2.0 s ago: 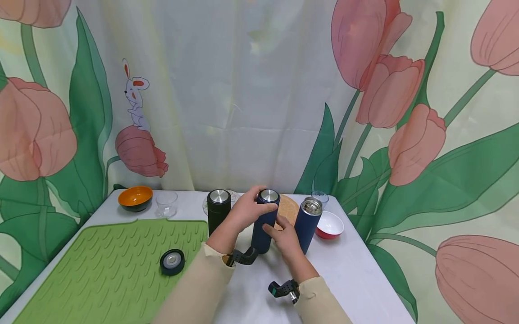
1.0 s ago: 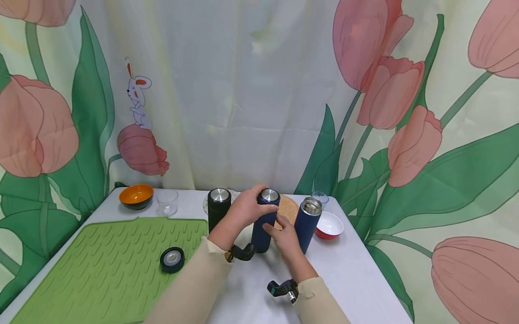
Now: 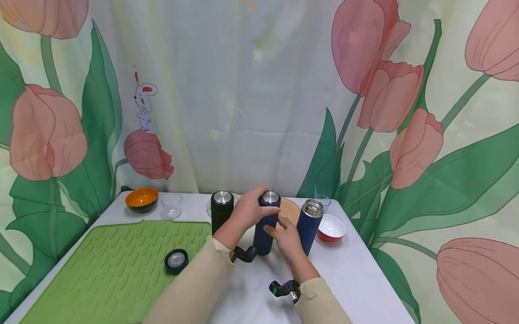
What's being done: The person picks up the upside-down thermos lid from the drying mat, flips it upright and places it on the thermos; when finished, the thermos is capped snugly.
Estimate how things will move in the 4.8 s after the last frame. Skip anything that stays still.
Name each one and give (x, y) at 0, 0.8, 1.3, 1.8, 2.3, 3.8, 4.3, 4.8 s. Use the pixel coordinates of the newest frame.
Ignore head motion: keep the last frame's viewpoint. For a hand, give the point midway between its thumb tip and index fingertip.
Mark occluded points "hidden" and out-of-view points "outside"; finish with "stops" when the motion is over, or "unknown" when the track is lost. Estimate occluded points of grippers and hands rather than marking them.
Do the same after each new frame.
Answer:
blue thermos lid with black top: (176, 261) (176, 261) (176, 261) (176, 261) (176, 260) (221, 258) (249, 260) (252, 258)
left hand: (277, 200) (271, 203) (245, 248) (181, 244) (179, 264) (224, 263) (252, 266) (258, 264)
right hand: (272, 219) (271, 219) (271, 220) (272, 220) (271, 220) (270, 243) (253, 265) (255, 261)

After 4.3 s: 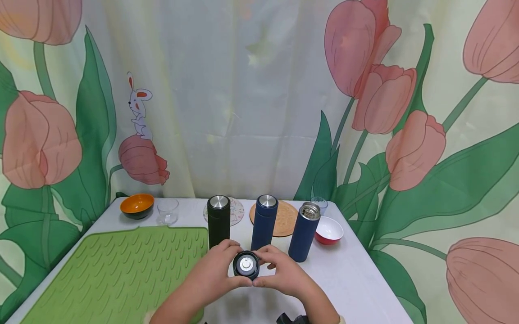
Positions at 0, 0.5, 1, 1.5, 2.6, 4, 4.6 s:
blue thermos lid with black top: (247, 265) (250, 262) (253, 253) (251, 251) (258, 252) (310, 208) (310, 209)
left hand: (250, 270) (255, 269) (248, 251) (251, 251) (264, 254) (314, 208) (316, 205)
right hand: (251, 269) (253, 265) (258, 254) (256, 253) (291, 230) (311, 228) (310, 228)

